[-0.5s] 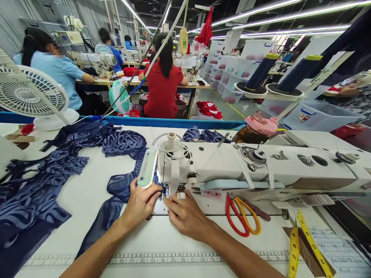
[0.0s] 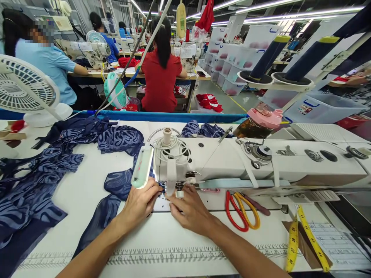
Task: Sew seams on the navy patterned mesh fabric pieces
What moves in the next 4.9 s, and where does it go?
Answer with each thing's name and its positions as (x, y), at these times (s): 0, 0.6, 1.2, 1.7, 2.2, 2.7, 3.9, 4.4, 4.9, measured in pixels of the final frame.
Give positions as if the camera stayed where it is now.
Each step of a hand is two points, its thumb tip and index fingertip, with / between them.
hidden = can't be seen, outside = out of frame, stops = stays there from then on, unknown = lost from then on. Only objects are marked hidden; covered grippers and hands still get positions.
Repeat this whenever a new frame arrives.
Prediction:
left hand: (156, 190)/(163, 191) (154, 192)/(160, 192) (154, 192)/(163, 194) (157, 188)/(161, 189) (157, 187)/(159, 188) (158, 187)/(157, 190) (147, 194)/(162, 191) (148, 194)/(161, 193) (150, 192)/(161, 189)
right hand: (173, 202)/(165, 197) (170, 203)/(162, 194) (169, 202)/(164, 197) (172, 200)/(164, 193) (171, 199)/(163, 192) (171, 199)/(163, 192) (172, 197)/(163, 189) (176, 196)/(165, 189) (178, 197)/(177, 202)

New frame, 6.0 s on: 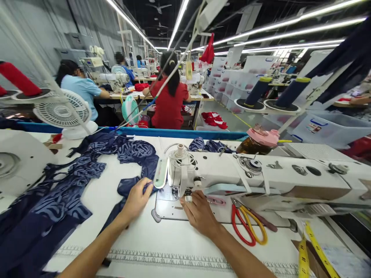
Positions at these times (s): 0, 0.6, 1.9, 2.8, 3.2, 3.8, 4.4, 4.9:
navy patterned mesh garment piece: (130, 189) (139, 215) (138, 239) (140, 234) (138, 235) (139, 239) (137, 239) (139, 237)
left hand: (154, 185)/(154, 188) (140, 202)/(140, 205) (137, 220)/(145, 206) (141, 218)/(147, 222) (142, 217)/(147, 219) (139, 215)/(141, 220) (135, 212)/(138, 214) (134, 217)/(137, 220)
right hand: (185, 201)/(184, 206) (147, 219)/(146, 206) (154, 224)/(157, 229) (153, 221)/(154, 223) (154, 222)/(152, 226) (158, 225)/(153, 225) (150, 229)/(148, 225) (155, 222)/(158, 228)

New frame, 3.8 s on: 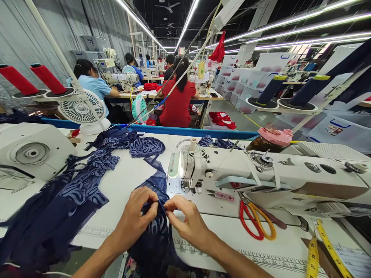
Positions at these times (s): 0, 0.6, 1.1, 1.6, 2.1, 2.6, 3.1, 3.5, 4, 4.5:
navy patterned mesh garment piece: (154, 222) (153, 223) (154, 221) (121, 166) (146, 180) (148, 173) (158, 164) stops
left hand: (154, 202)/(155, 206) (151, 199)/(153, 201) (149, 203)/(151, 206) (108, 155)/(109, 154) (161, 204)/(164, 210) (159, 199)/(170, 202) (179, 191)/(179, 196) unknown
right hand: (170, 213)/(167, 212) (163, 215)/(162, 211) (168, 209)/(171, 215) (125, 152)/(122, 151) (166, 194)/(169, 201) (197, 203)/(181, 197) (205, 201)/(194, 201) (206, 200)/(194, 197) (197, 198)/(184, 192) unknown

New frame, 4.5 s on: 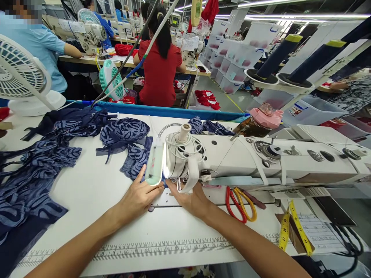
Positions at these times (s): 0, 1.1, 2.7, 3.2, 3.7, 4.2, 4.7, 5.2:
navy patterned mesh garment piece: (134, 157) (134, 157) (135, 157) (135, 156) (136, 154) (134, 154) (133, 153) (124, 168)
left hand: (151, 190)/(165, 191) (153, 191)/(164, 190) (153, 191)/(166, 189) (154, 188)/(165, 190) (154, 187)/(168, 185) (153, 187)/(162, 187) (155, 186)/(163, 184) (141, 191)/(144, 194)

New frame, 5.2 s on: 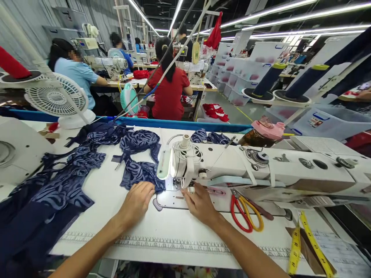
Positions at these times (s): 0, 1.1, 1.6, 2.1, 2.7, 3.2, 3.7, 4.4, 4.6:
navy patterned mesh garment piece: (139, 170) (160, 221) (165, 236) (169, 241) (171, 239) (146, 212) (142, 212) (144, 210) (148, 208)
left hand: (152, 190)/(154, 193) (160, 199)/(159, 201) (163, 216)/(167, 206) (171, 217)/(171, 214) (172, 213)/(171, 212) (137, 210)/(145, 210) (139, 226)/(144, 225) (148, 231)/(153, 229) (149, 227)/(154, 226)
right hand: (185, 193)/(182, 198) (179, 213)/(172, 209) (177, 212)/(169, 209) (176, 218)/(176, 219) (177, 214)/(176, 214) (171, 231)/(162, 226) (160, 219)/(154, 221) (162, 228)/(164, 236) (173, 219)/(173, 226)

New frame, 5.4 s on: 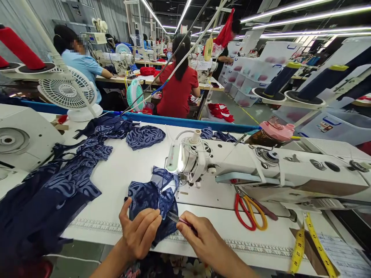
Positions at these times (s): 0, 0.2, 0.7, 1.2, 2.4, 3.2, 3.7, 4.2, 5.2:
navy patterned mesh garment piece: (155, 201) (154, 200) (154, 200) (151, 220) (139, 238) (150, 217) (142, 195) (79, 222) (157, 216)
pink thread snips: (181, 222) (181, 222) (199, 199) (211, 200) stops
left hand: (155, 219)/(160, 220) (154, 221)/(160, 220) (154, 217)/(157, 220) (143, 208)/(137, 214) (142, 210)/(145, 201) (147, 196)/(149, 199) (144, 199)/(146, 196) (88, 192)/(94, 191) (176, 187)/(177, 182)
right hand: (178, 223)/(186, 235) (176, 220)/(184, 233) (197, 199)/(199, 203) (156, 204)/(153, 203) (152, 207)/(150, 210) (163, 205)/(164, 208) unknown

